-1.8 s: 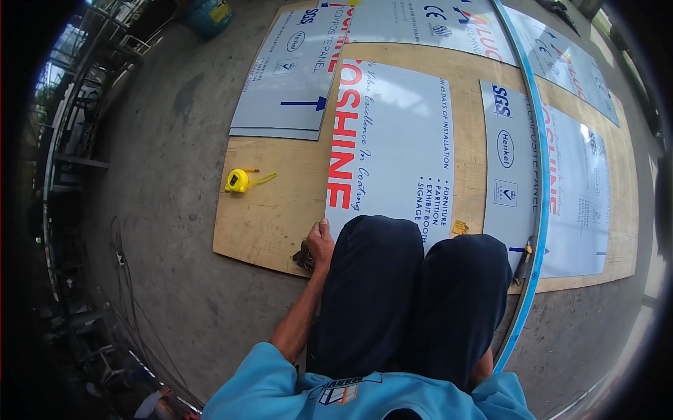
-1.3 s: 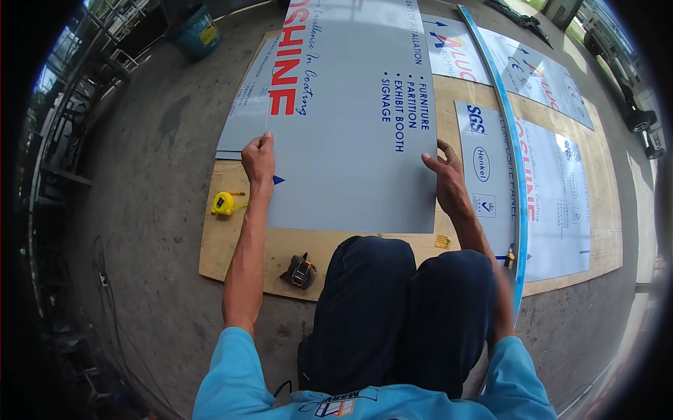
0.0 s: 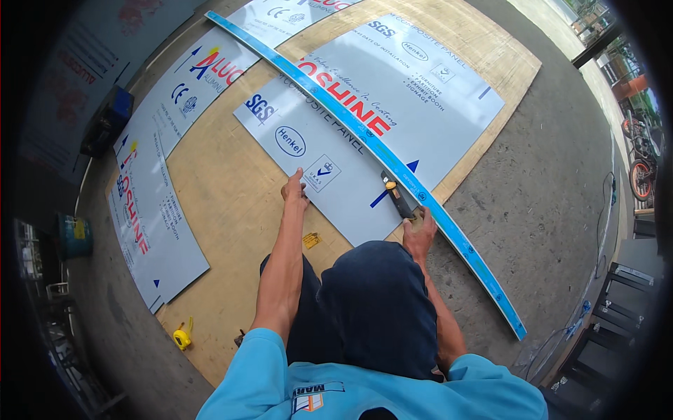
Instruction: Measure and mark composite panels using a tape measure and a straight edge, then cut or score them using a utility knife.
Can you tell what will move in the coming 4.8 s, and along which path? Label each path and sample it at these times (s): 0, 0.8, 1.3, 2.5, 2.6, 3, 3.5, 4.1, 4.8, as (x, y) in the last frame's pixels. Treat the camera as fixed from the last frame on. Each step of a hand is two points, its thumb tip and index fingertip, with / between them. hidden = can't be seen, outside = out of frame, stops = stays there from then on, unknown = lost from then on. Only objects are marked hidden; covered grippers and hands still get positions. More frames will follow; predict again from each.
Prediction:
wide printed composite panel: (368, 115) (363, 123) (368, 117) (310, 159) (306, 156) stops
long blue straight edge: (381, 152) (431, 125) (421, 116) (347, 141) (348, 142) (392, 91) (402, 84) (420, 80) (340, 90)
black and orange tape measure: (241, 339) (241, 339) (241, 339) (241, 339) (241, 339) (249, 338) (254, 315) (262, 278) (238, 256)
black and yellow utility knife: (397, 197) (397, 197) (397, 197) (397, 197) (397, 197) (397, 197) (397, 197) (397, 197) (310, 249)
left hand: (301, 169)/(301, 176) (318, 196)/(323, 202) (305, 179)/(304, 180) (245, 257)/(239, 261) (244, 272)/(235, 273) (261, 332)/(237, 335) (294, 358)/(284, 355) (289, 279)/(267, 272) (254, 246)/(246, 236)
right hand: (403, 221)/(424, 207) (474, 194)/(492, 182) (417, 188)/(419, 190) (381, 220)/(396, 197) (386, 218)/(400, 194) (448, 170)/(450, 148) (458, 167)/(463, 147) (475, 199)/(483, 176) (321, 260)/(313, 250)

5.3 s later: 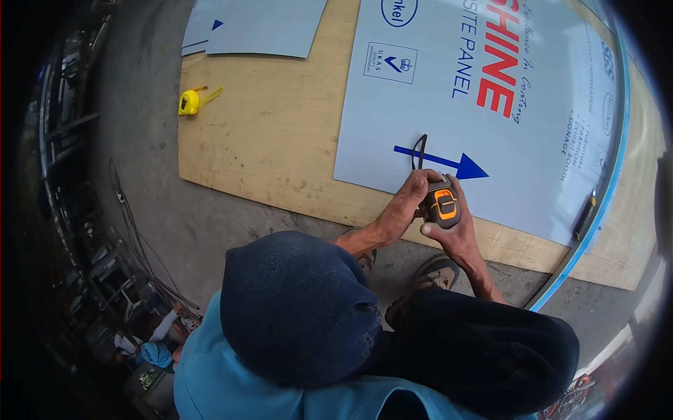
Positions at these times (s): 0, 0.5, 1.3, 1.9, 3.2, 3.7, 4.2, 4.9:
black and orange tape measure: (442, 206) (474, 237) (559, 238) (566, 246) (534, 230) (529, 229) stops
black and yellow utility knife: (585, 217) (585, 217) (585, 217) (595, 211) (481, 248) (479, 247) (478, 253) (478, 255)
left hand: (422, 178)/(435, 176) (392, 210)/(388, 197) (366, 181)/(369, 168) (457, 210)/(467, 202) stops
right hand: (428, 221)/(453, 176) (482, 264)/(474, 217) (557, 257)/(558, 225) (577, 203)/(593, 201) (481, 218)/(486, 225) (480, 217)/(484, 224) (479, 218)/(480, 224) (479, 216)/(478, 224)

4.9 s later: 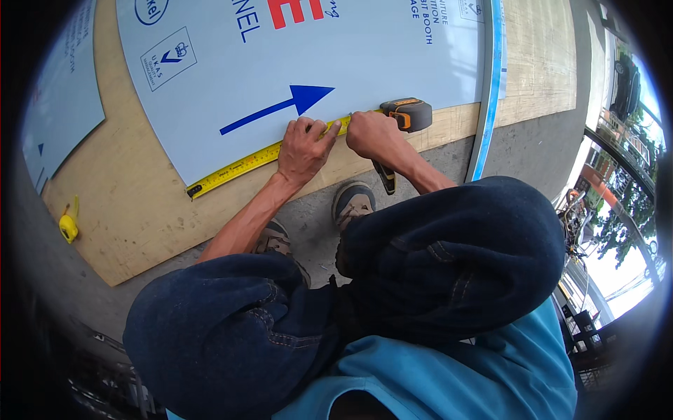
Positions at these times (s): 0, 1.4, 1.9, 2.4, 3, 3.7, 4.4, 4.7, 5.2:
black and orange tape measure: (409, 115) outside hidden outside outside outside stops
black and yellow utility knife: (381, 165) (459, 61) (459, 61) (459, 61) (454, 56) hidden outside stops
right hand: (354, 130)/(361, 136) outside unknown

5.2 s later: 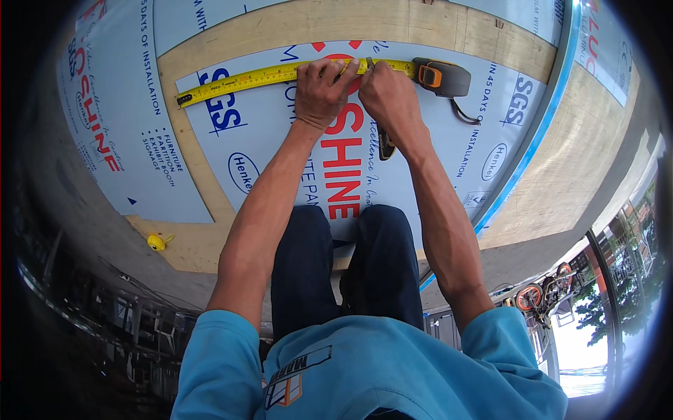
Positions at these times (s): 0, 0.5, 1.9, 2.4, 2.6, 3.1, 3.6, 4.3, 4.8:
long blue straight edge: (546, 124) (546, 124) (546, 124) (546, 124) (546, 124) (546, 124) (546, 124) (514, 133) (533, 83)
black and orange tape measure: (443, 78) (442, 78) (434, 73) (430, 75) (426, 75) (433, 76) (439, 80) (437, 253) (437, 253)
black and yellow utility knife: (383, 122) hidden (402, 119) (402, 123) (397, 121) (405, 145) (481, 205) stops
left hand: (342, 75)/(357, 64) (343, 75)/(355, 63) (352, 80)/(363, 64) (355, 82)/(364, 67) (351, 80)/(359, 66) (349, 70)/(354, 58) (346, 97)/(359, 81) (243, 235)/(232, 225) (232, 250)/(224, 242)

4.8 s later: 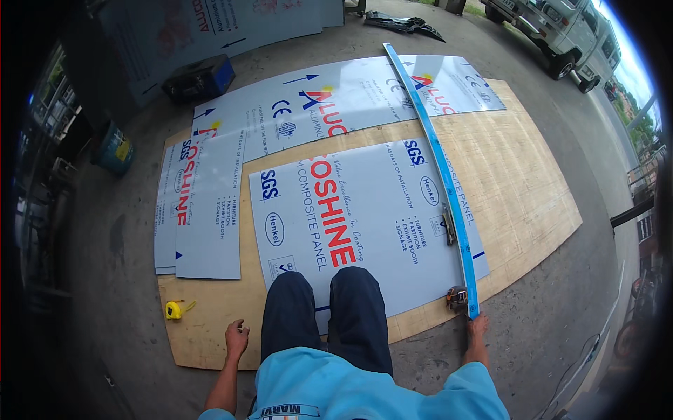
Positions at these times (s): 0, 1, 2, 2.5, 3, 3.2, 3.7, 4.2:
long blue straight edge: (439, 152) (341, 177) (326, 197) (328, 204) (330, 207) (330, 209) (331, 212) (332, 216)
left hand: (247, 329)/(241, 321) (250, 362)/(245, 356) (340, 187)/(324, 162) stops
right hand: (470, 323)/(480, 315) (379, 345)/(396, 331) (360, 332)/(375, 315) stops

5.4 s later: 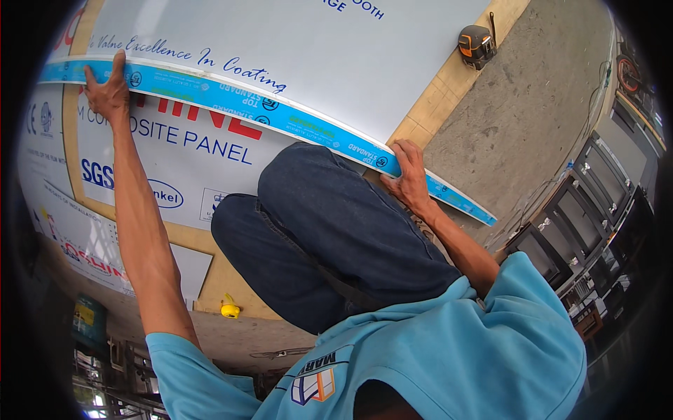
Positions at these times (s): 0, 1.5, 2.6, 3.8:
long blue straight edge: (184, 89) (171, 86) (181, 94) (126, 79)
left hand: (125, 53)/(88, 69) (136, 53)/(93, 72) (130, 60)/(90, 78) (81, 56)/(79, 84)
right hand: (387, 177)/(392, 147) (232, 84)/(245, 57) (226, 88)/(240, 63) (243, 86)/(256, 59)

